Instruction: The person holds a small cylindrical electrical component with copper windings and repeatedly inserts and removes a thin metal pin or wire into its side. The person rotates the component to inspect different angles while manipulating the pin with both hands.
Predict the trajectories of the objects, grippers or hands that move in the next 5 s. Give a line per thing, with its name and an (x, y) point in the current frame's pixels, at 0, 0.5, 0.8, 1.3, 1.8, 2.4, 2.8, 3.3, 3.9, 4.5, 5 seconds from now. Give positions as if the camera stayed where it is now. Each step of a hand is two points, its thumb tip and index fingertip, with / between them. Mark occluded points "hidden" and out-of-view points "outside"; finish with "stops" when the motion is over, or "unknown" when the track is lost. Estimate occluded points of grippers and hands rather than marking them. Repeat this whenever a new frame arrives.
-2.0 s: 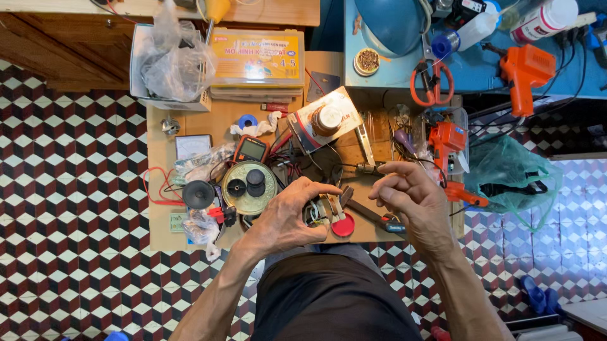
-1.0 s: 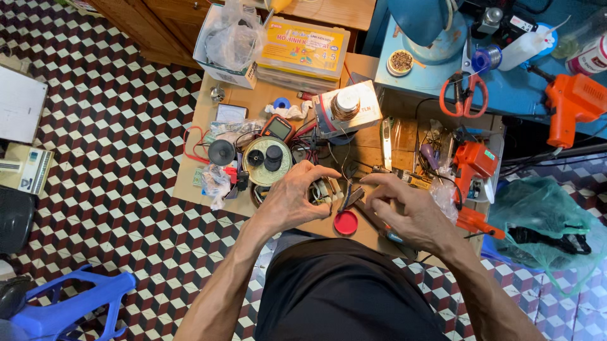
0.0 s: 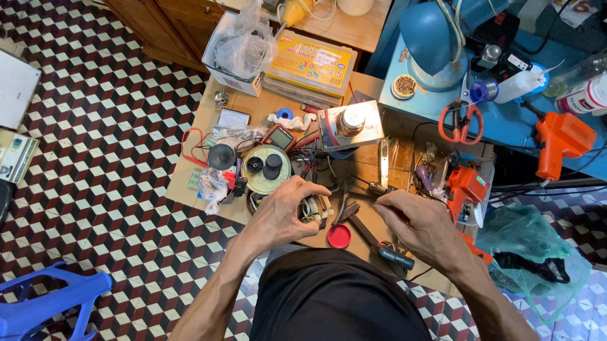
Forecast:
small transformer bobbin with copper windings: (315, 207) (338, 199) (339, 197) (334, 179) (342, 161) (340, 187) (333, 166) (342, 190) (352, 198) (351, 181) (354, 198)
thin copper wire: (365, 184) hidden hidden hidden (361, 197) (341, 163) (345, 192) (339, 158) (354, 176) (361, 215) (351, 186)
left hand: (316, 223)/(325, 192) (339, 218)/(329, 179) (339, 218)/(334, 180) (337, 197)/(327, 164) (339, 184)/(327, 143) (337, 212)/(327, 163) (329, 179)/(317, 141) (336, 212)/(330, 163) (346, 220)/(340, 168) (344, 194)/(332, 156) (341, 205)/(340, 171)
right hand: (382, 213)/(381, 206) (358, 177)/(363, 169) (350, 168)/(357, 160) (351, 199)/(359, 190) (369, 211)/(368, 210) (350, 167)/(356, 160) (352, 199)/(350, 198) (353, 160)/(354, 154) (363, 182)/(368, 175) (372, 227)/(374, 221) (365, 177)/(360, 176)

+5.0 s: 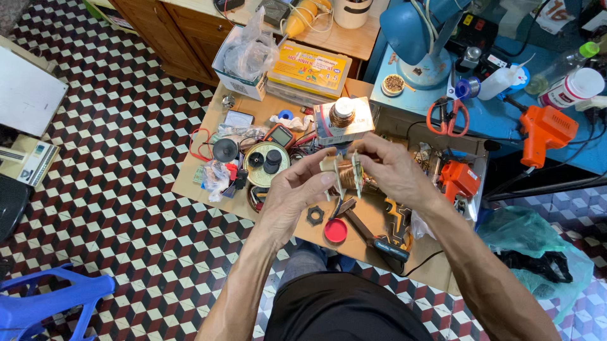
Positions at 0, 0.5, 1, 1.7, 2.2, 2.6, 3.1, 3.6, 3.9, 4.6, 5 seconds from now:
small transformer bobbin with copper windings: (342, 174) (330, 163) (324, 145) (327, 156) (326, 146) (319, 133) (327, 153) (326, 154) (323, 142) stops
thin copper wire: (339, 161) (330, 138) (329, 160) (327, 129) (328, 144) (329, 156) (330, 135) (324, 134) (326, 150) (334, 155) (335, 157)
left hand: (329, 178)/(331, 152) (321, 166)/(322, 143) (314, 146)/(311, 128) (317, 158)/(317, 134) (321, 152)/(316, 127) (306, 133)/(308, 118) (313, 147)/(320, 132) (321, 157)/(317, 134) (318, 148)/(311, 129) (311, 139)/(314, 128) (302, 140)/(312, 138)
right hand: (354, 159)/(350, 160) (337, 130)/(344, 134) (335, 165)/(337, 162) (335, 122)/(337, 126) (328, 130)/(333, 129) (335, 162)/(338, 164) (339, 131)/(337, 135) (331, 133)/(333, 132) (333, 150)/(336, 150) (339, 161)/(342, 162) (340, 161)/(340, 165)

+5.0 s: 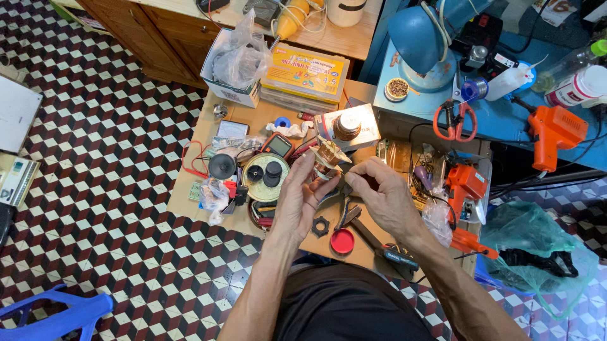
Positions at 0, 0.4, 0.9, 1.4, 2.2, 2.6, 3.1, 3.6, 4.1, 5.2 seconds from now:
small transformer bobbin with copper windings: (328, 156) (329, 159) (318, 155) (307, 153) (333, 190) (333, 192) (326, 174) (332, 172) (335, 174) (341, 186)
thin copper wire: (342, 173) (339, 173) (341, 175) (333, 179) (329, 162) (329, 167) (335, 188) (347, 194) hidden (337, 169)
left hand: (307, 157)/(317, 153) (320, 164)/(324, 158) (304, 159)/(316, 155) (291, 158)/(299, 145) (326, 198)/(321, 171) (330, 204)/(322, 175) (329, 191)/(311, 164) (326, 185)/(313, 163) (329, 187)/(318, 163) (341, 203)/(328, 169)
right hand: (348, 178)/(349, 181) (347, 177)/(348, 179) (349, 175)/(348, 177) (353, 182)/(353, 183) (338, 144)/(339, 146) (335, 155)/(340, 155) (342, 189)/(345, 186) (352, 191)/(354, 192) (355, 185)/(352, 188) (343, 164)/(345, 164)

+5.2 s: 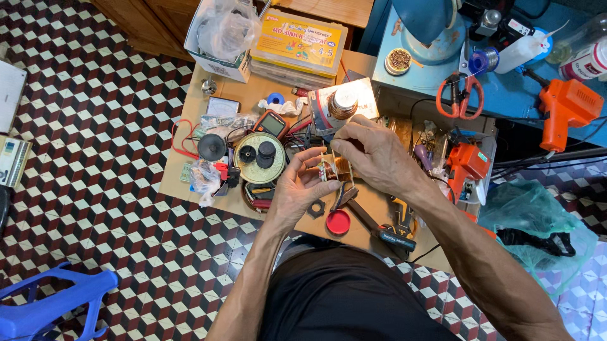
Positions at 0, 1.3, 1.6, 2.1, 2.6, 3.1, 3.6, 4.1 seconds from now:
small transformer bobbin with copper windings: (336, 169) (335, 164) (341, 174) (338, 171) (340, 170) (331, 149) (335, 151) (334, 157)
thin copper wire: (331, 152) hidden (330, 139) (334, 153) (337, 154) (344, 177) (347, 176) (345, 169)
left hand: (335, 186)/(323, 150) (330, 182)/(320, 146) (337, 193)/(326, 153) (339, 187)/(325, 151) (340, 187)/(327, 151) (332, 167)/(314, 139) (330, 165)/(317, 140) (312, 152)/(325, 146)
right hand: (336, 146)/(340, 146) (347, 140)/(347, 142) (338, 137)/(340, 138) (341, 148)/(343, 147) (342, 150)/(344, 148) (351, 182)/(353, 183) (355, 181)/(356, 182) (351, 172)/(353, 172)

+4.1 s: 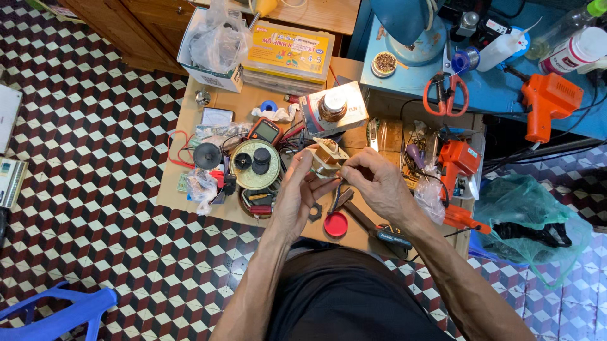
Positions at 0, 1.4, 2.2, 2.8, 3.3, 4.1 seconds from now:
small transformer bobbin with copper windings: (327, 158) (317, 156) (334, 190) (325, 170) (316, 158) (314, 154)
thin copper wire: (339, 170) (337, 156) (331, 169) (331, 174) stops
left hand: (305, 154)/(318, 148) (293, 155)/(318, 151) (330, 206)/(330, 175) (328, 188)/(315, 159) (310, 167)/(304, 149) (310, 166)/(301, 146)
right hand: (344, 173)/(347, 173) (344, 158)/(343, 159) (336, 162)/(338, 158) (337, 182)/(341, 180) (339, 187)/(341, 184) (342, 189)/(343, 187)

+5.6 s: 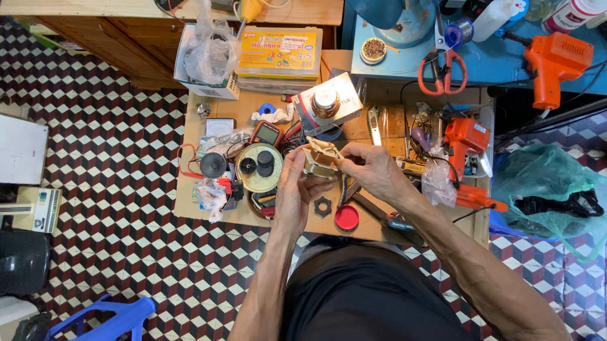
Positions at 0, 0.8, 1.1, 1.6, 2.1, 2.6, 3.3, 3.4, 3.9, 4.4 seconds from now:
small transformer bobbin with copper windings: (322, 157) (302, 159) (295, 158) (296, 155) (292, 151) stops
thin copper wire: (333, 165) (316, 167) (306, 166) (309, 164) (302, 158) stops
left hand: (299, 155)/(311, 149) (280, 155)/(297, 152) (285, 158)/(300, 154) (279, 151)/(298, 148) (271, 143)/(295, 145) (277, 146)/(293, 145) (272, 143)/(290, 143) (270, 142)/(286, 140) (288, 153)/(295, 144) (279, 145)/(291, 144)
right hand: (340, 161)/(339, 165) (323, 165)/(322, 171) (314, 168)/(311, 173) (316, 165)/(313, 171) (308, 161)/(307, 167) (308, 162)/(306, 168) (306, 160)/(305, 169) (306, 159)/(304, 167) (301, 159)/(301, 167) (309, 159)/(308, 165)

